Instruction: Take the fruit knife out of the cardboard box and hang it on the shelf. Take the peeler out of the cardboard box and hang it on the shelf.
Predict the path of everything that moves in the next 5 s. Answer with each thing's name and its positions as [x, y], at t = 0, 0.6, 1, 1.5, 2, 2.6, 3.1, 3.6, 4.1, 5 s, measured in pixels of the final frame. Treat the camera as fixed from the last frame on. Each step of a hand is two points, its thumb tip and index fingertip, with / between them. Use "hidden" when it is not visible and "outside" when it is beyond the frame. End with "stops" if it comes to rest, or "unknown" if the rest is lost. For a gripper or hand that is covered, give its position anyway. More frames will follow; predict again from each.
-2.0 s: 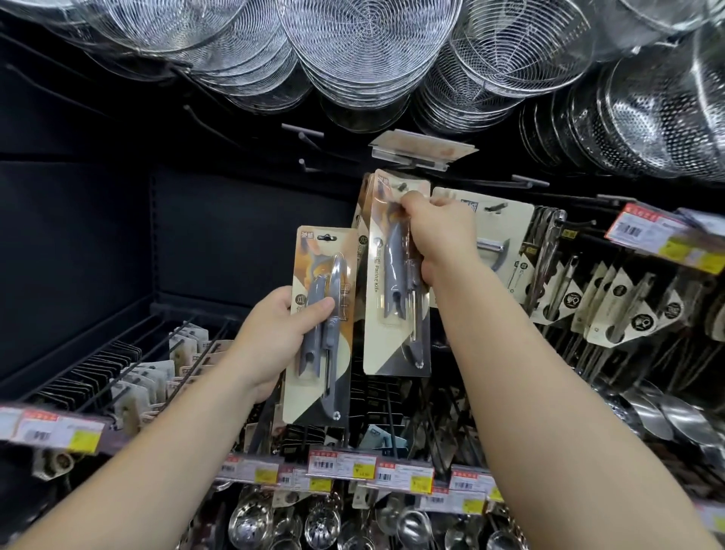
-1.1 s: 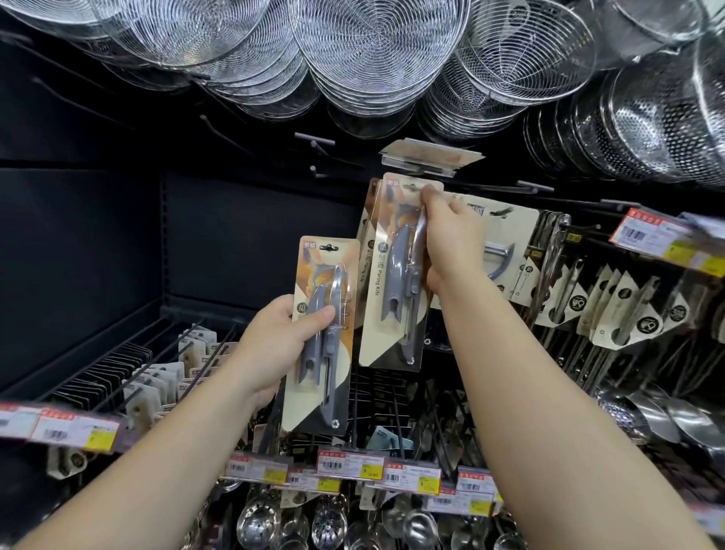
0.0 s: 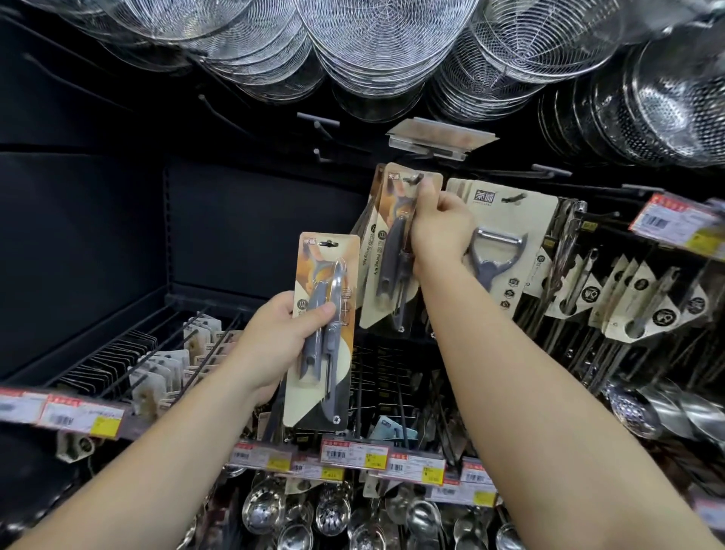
packaged gray fruit knife: [397, 252] [411, 191] hidden hidden hidden hidden hidden hidden hidden hidden
packaged gray fruit knife: [322, 331] [369, 310] [397, 274] [399, 268] [391, 254] stops
left hand: [330, 304]/[331, 308] [378, 287]/[373, 287] [415, 250]/[406, 255] [415, 236]/[407, 242] [406, 268]/[360, 243] [386, 334]/[367, 298] [433, 462]/[418, 411] outside outside outside
right hand: [429, 178]/[419, 210] [407, 212]/[405, 202] [438, 178]/[434, 198] [432, 164]/[427, 183] [434, 175]/[431, 190] [387, 317]/[401, 288] [444, 468]/[462, 435] outside outside outside

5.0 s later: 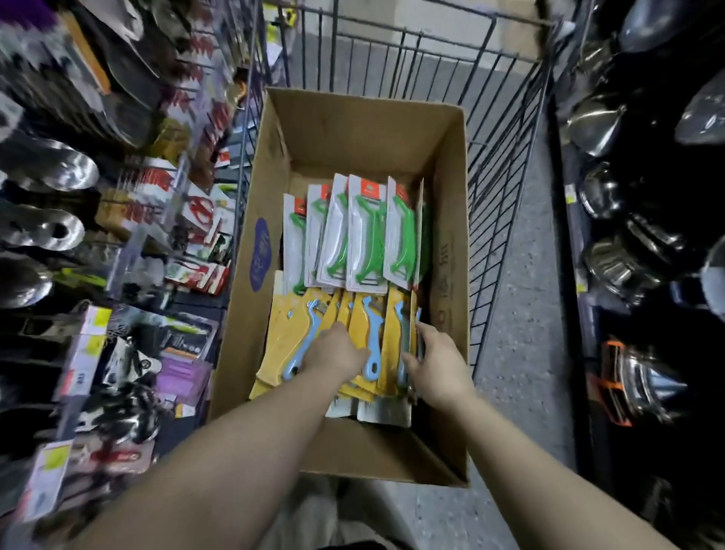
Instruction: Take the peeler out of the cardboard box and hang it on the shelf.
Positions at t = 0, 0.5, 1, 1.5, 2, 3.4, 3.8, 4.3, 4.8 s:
blue peeler on yellow card: [368, 340] [362, 358] [347, 362] [396, 342] [399, 367] outside hidden hidden hidden
left hand: [366, 347]/[340, 337] [349, 364]/[338, 360] [328, 370]/[320, 365] [349, 332]/[339, 330] [336, 333]/[319, 326] unknown
right hand: [401, 353]/[414, 320] [388, 336]/[406, 323] [379, 337]/[396, 342] [412, 328]/[407, 323] [416, 350]/[411, 342] unknown

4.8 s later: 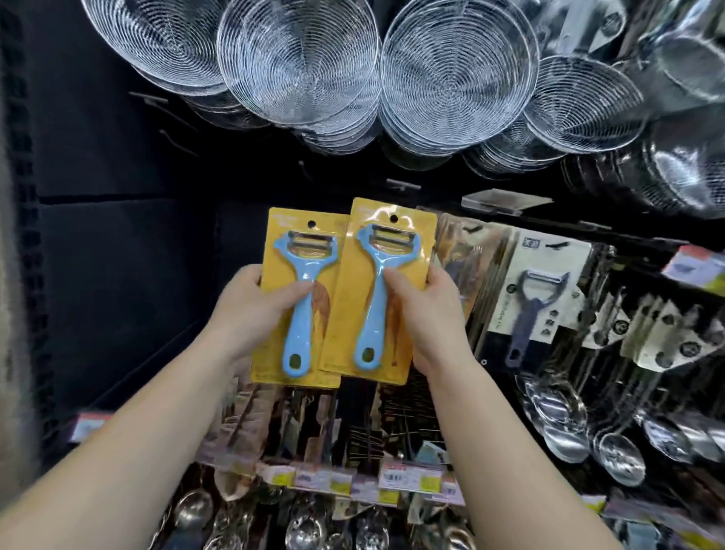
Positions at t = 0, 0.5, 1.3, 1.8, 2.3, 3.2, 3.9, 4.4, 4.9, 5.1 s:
blue peeler on yellow card: [378, 291] [380, 276] [373, 261] [380, 248] [380, 248] [380, 248] [380, 248] hidden hidden hidden
blue peeler on yellow card: [301, 297] [303, 291] [273, 303] [308, 303] [376, 281] [376, 266] [375, 255] [375, 255] hidden hidden
left hand: [313, 280]/[304, 285] [311, 272]/[302, 276] [280, 287]/[270, 288] [318, 285]/[305, 286] [377, 266]/[365, 254] [367, 310]/[347, 290] [342, 356]/[321, 328] [385, 503]/[376, 463] outside outside
right hand: [389, 267]/[391, 260] [390, 249]/[393, 249] [378, 243]/[392, 243] [342, 290]/[362, 273] [381, 285]/[395, 265] [384, 275]/[418, 244] [353, 344]/[375, 310] [399, 511]/[414, 473] outside outside

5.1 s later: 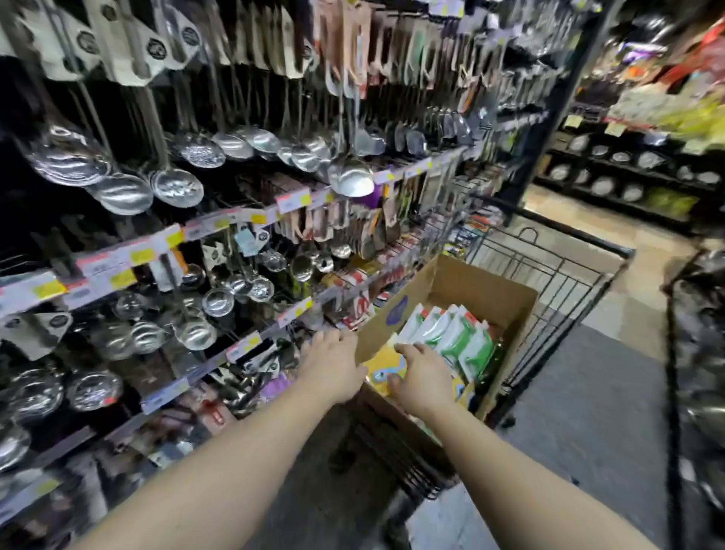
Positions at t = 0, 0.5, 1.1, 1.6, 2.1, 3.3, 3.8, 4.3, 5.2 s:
blue peeler on yellow card: hidden [421, 380] [421, 380] [421, 380] [427, 375] [432, 371] [415, 338] [244, 280] outside
blue peeler on yellow card: hidden hidden [399, 355] [399, 355] [399, 355] [402, 356] [372, 332] [175, 294] outside
left hand: [369, 363]/[350, 336] [447, 382]/[430, 356] [409, 366]/[395, 354] [407, 383]/[394, 378] [402, 377]/[404, 378] [413, 354]/[392, 345] [391, 330]/[370, 328] [200, 277]/[157, 284] unknown
right hand: [388, 373]/[396, 345] [478, 402]/[486, 378] [445, 374]/[456, 363] [441, 380]/[452, 376] [438, 371]/[451, 378] [450, 351]/[441, 366] [419, 329]/[419, 328] [235, 274]/[239, 272] outside

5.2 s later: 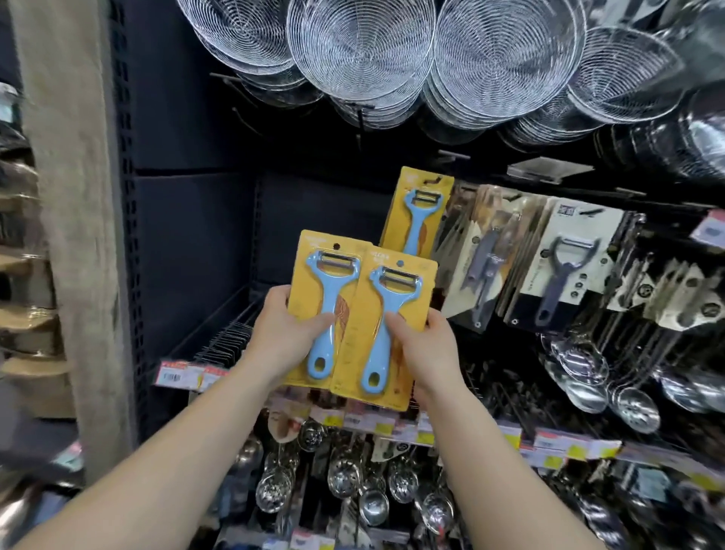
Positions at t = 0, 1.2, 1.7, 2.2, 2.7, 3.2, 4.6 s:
blue peeler on yellow card: [385, 328] [427, 242] [429, 239] [419, 235] [431, 226] hidden hidden
blue peeler on yellow card: [325, 310] [325, 262] [316, 269] [312, 279] [340, 273] [392, 248] [394, 239]
left hand: [332, 312]/[307, 292] [346, 255]/[324, 248] [338, 263]/[318, 254] [334, 271]/[312, 260] [366, 266]/[342, 255] [419, 242]/[397, 225] [401, 303]/[378, 285]
right hand: [390, 310]/[399, 308] [430, 231]/[437, 228] [434, 221]/[442, 222] [424, 220]/[431, 220] [396, 270]/[426, 245] [414, 276]/[432, 249] [408, 299]/[439, 273]

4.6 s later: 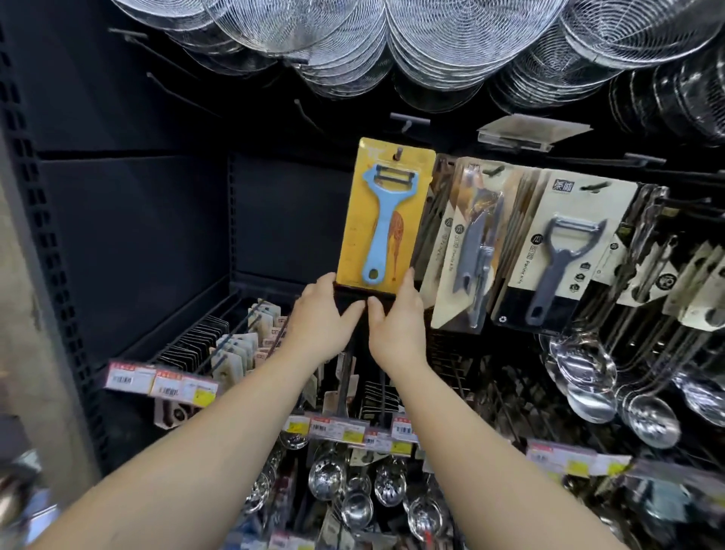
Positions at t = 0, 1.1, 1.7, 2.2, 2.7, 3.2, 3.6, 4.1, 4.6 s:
left hand: [365, 299]/[343, 278] outside outside outside outside outside outside outside outside
right hand: [374, 295]/[412, 264] outside unknown

